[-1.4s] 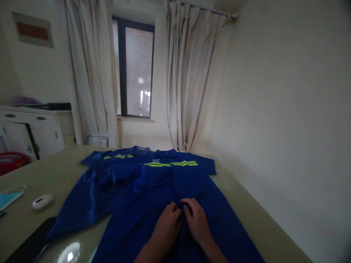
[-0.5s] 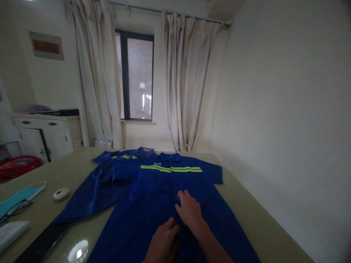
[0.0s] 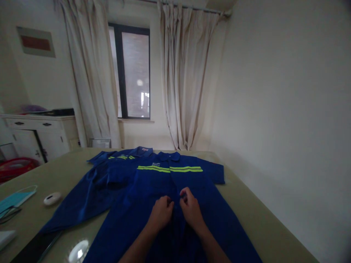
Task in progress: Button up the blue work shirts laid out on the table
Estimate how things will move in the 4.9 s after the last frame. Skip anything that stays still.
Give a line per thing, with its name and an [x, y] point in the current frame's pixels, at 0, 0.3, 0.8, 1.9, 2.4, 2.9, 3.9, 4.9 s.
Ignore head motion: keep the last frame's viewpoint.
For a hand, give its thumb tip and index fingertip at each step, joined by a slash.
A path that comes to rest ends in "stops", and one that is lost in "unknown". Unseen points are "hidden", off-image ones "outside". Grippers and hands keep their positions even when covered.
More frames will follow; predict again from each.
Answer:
blue short-sleeved work shirt: [173, 197] [173, 193] [172, 192] [171, 191] [171, 189] [171, 189] [173, 198] [175, 198]
left hand: [172, 204]/[173, 203] [174, 199]/[175, 200] [173, 197]/[174, 198] [170, 198]/[173, 200] [172, 193]/[172, 195] [173, 193]/[175, 197] [173, 216]/[177, 216] [173, 194]/[175, 195]
right hand: [182, 199]/[179, 197] [177, 203]/[176, 202] [177, 202]/[175, 206] [176, 199]/[174, 204] [175, 200]/[172, 201] [176, 199]/[174, 202] [179, 199]/[177, 198] [177, 199]/[175, 200]

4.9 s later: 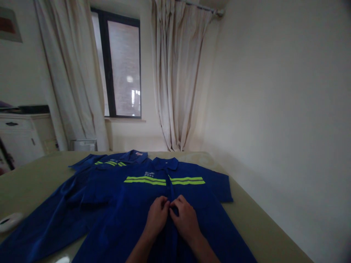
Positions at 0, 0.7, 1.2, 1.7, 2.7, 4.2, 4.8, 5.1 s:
blue short-sleeved work shirt: [169, 206] [170, 207] [167, 213] [169, 216] [170, 214] [170, 210] stops
left hand: [167, 202]/[169, 201] [168, 201]/[173, 199] [168, 221]/[170, 223] [167, 195]/[168, 197] [167, 193]/[170, 196] [166, 180]/[167, 180] [169, 179]/[171, 179] [168, 177]/[170, 177]
right hand: [172, 207]/[169, 209] [176, 202]/[174, 202] [175, 204]/[172, 196] [174, 201]/[171, 200] [172, 199]/[170, 201] [172, 183]/[170, 181] [173, 180]/[171, 184] [170, 180]/[170, 183]

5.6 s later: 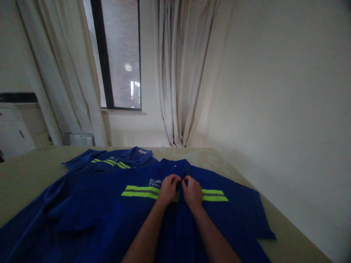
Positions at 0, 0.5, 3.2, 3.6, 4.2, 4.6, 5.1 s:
blue short-sleeved work shirt: [178, 218] [177, 209] [162, 253] [114, 199] [86, 220] [89, 216] [89, 216]
left hand: [176, 179]/[181, 181] [176, 216]/[179, 196] [106, 217]/[118, 204] [76, 148]/[67, 140] [131, 240]/[140, 214] [148, 228]/[152, 221] [161, 238]/[158, 253]
right hand: [184, 179]/[183, 181] [182, 168]/[181, 168] [225, 248]/[222, 243] [167, 150]/[169, 143] [181, 258]/[178, 225] [186, 237]/[183, 230] [185, 230]/[196, 243]

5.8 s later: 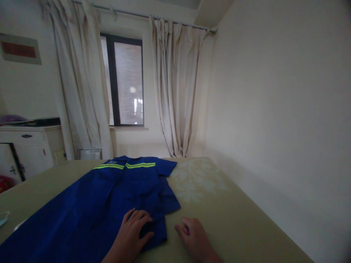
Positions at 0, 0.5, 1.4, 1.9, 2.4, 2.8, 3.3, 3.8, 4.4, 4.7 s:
blue short-sleeved work shirt: [107, 208] [109, 207] [110, 197] [160, 222] [165, 217] [165, 209] [165, 216] [166, 218] [166, 209] [165, 206]
left hand: [150, 233]/[155, 222] [154, 232]/[158, 233] [152, 168]/[150, 178] [186, 259]/[191, 237] [137, 223]/[133, 205] [137, 206]/[138, 193] [131, 231]/[137, 216] [167, 249]/[171, 225] [164, 211]/[165, 200] [166, 222]/[172, 219]
right hand: [177, 226]/[186, 235] [176, 228]/[185, 235] [179, 214]/[179, 225] unknown

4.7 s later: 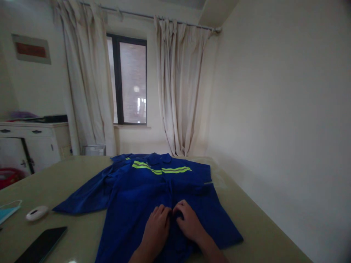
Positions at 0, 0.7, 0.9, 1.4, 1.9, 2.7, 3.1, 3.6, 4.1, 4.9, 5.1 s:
left hand: [165, 215]/[172, 213] [179, 257]/[182, 249] [179, 253]/[184, 245] [184, 253]/[188, 247] outside outside/[178, 243] [164, 258]/[178, 248] [171, 226]/[177, 233] [170, 225]/[179, 225] [168, 218]/[173, 226] [170, 219]/[171, 224]
right hand: [181, 219]/[172, 213] [185, 233]/[181, 227] [184, 236]/[179, 228] [187, 212]/[183, 206] [181, 207]/[181, 211] [183, 203]/[182, 204] [180, 204]/[179, 207] [174, 212]/[175, 212] [175, 215]/[175, 216] [171, 227]/[171, 220] [173, 221]/[174, 222]

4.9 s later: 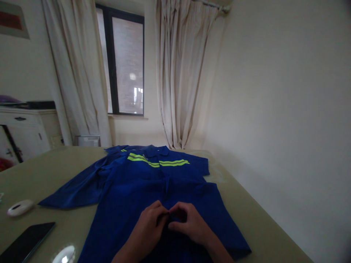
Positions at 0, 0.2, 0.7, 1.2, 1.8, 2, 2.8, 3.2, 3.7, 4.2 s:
left hand: [166, 214]/[170, 222] [167, 215]/[169, 220] [168, 215]/[169, 214] [168, 216]/[169, 214] [168, 219]/[167, 215] [167, 218]/[166, 211] [169, 217]/[165, 218] [167, 218]/[163, 216] [166, 218]/[165, 215] [167, 223]/[167, 217]
right hand: [169, 224]/[169, 216] [171, 217]/[172, 218] [170, 216]/[173, 219] [171, 216]/[172, 216] [170, 218]/[171, 218] [170, 217]/[170, 216] [171, 218]/[171, 217] [170, 219]/[169, 219] [171, 221]/[168, 217] [172, 222]/[168, 217]

